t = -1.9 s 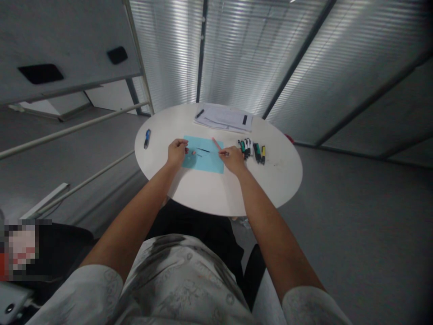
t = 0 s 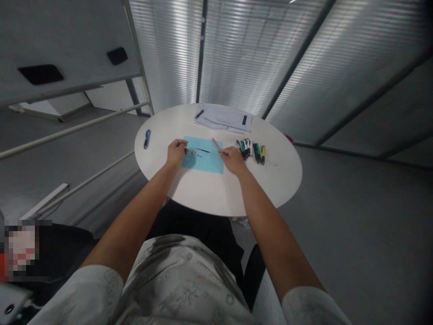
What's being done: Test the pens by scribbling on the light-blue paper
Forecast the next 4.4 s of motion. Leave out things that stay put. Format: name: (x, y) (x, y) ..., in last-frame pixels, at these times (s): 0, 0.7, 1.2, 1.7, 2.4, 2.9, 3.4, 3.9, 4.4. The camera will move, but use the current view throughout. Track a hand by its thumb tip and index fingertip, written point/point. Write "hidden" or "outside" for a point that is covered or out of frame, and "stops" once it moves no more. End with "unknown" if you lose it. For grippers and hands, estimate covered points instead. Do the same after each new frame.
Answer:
pink pen barrel: (219, 147) (218, 147) (222, 140) (225, 136) (237, 136) (229, 141) (217, 153) (218, 152) (218, 150)
right hand: (222, 153)/(217, 153) (228, 151)/(224, 148) (229, 144)/(226, 147) (231, 141)/(225, 146) (229, 142)/(233, 143) (228, 148)/(228, 145) (220, 155)/(217, 155) stops

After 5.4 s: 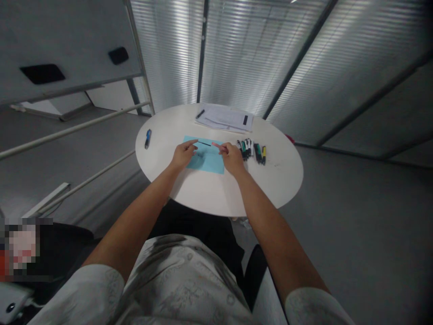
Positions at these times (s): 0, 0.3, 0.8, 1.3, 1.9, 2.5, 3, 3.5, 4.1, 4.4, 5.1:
pink pen barrel: (220, 147) (218, 148) (216, 149) (214, 151) (211, 154) (211, 153) (222, 145) (220, 147) (217, 151) (215, 152) (213, 154)
thin black ink refill: (204, 144) (202, 145) (197, 146) (193, 145) (193, 145) (203, 149) hidden hidden hidden hidden hidden
left hand: (194, 146)/(198, 141) (197, 148)/(200, 142) (196, 144)/(198, 145) (194, 143)/(193, 142) (192, 142)/(191, 143) (201, 148)/(203, 146) (197, 155)/(203, 151) (201, 158)/(204, 157) (201, 157)/(203, 159) (201, 154)/(203, 156) (199, 151)/(200, 151)

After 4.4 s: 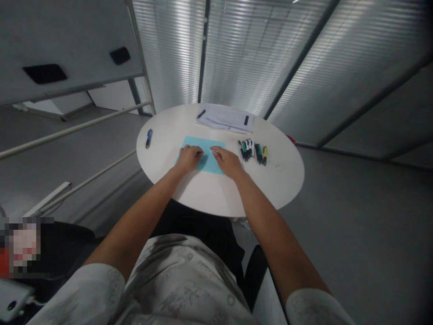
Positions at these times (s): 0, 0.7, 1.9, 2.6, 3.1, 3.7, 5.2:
right hand: (214, 152)/(210, 149) (211, 155)/(206, 152) (211, 155)/(205, 150) (211, 155)/(204, 151) (211, 155)/(204, 151) (210, 155)/(205, 152) (210, 160)/(208, 158)

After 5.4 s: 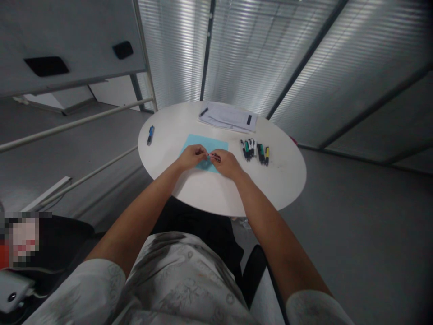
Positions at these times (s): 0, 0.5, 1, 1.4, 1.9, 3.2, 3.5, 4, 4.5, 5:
small pink pen tip: hidden hidden hidden (193, 147) (196, 151) (202, 147) (201, 148) (202, 149) (203, 149) (205, 152)
left hand: (207, 155)/(206, 156) (201, 156)/(202, 154) (203, 158)/(207, 158) (193, 150)/(199, 147) (195, 152)/(199, 150) (202, 149)/(205, 146) (203, 149)/(204, 149) (203, 150)/(203, 150) (204, 151)/(204, 150) (207, 152)/(206, 151)

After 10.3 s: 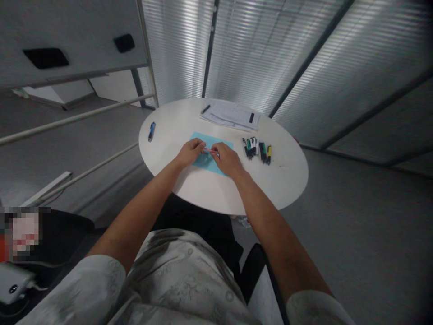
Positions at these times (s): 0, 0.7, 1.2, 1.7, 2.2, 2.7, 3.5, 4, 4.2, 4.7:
left hand: (206, 144)/(204, 150) (207, 150)/(206, 152) (207, 150)/(206, 152) (207, 150)/(206, 151) (206, 150)/(206, 152) (208, 148)/(205, 150) (207, 150)/(207, 152) (209, 151)/(208, 152) (210, 154)/(209, 151) (208, 147)/(205, 147)
right hand: (212, 153)/(211, 151) (210, 152)/(209, 153) (210, 153)/(210, 153) (210, 152)/(210, 153) (210, 152)/(209, 154) (211, 152)/(210, 151) (209, 154)/(209, 151) (210, 152)/(210, 153) (210, 152)/(210, 152) (223, 149)/(223, 144)

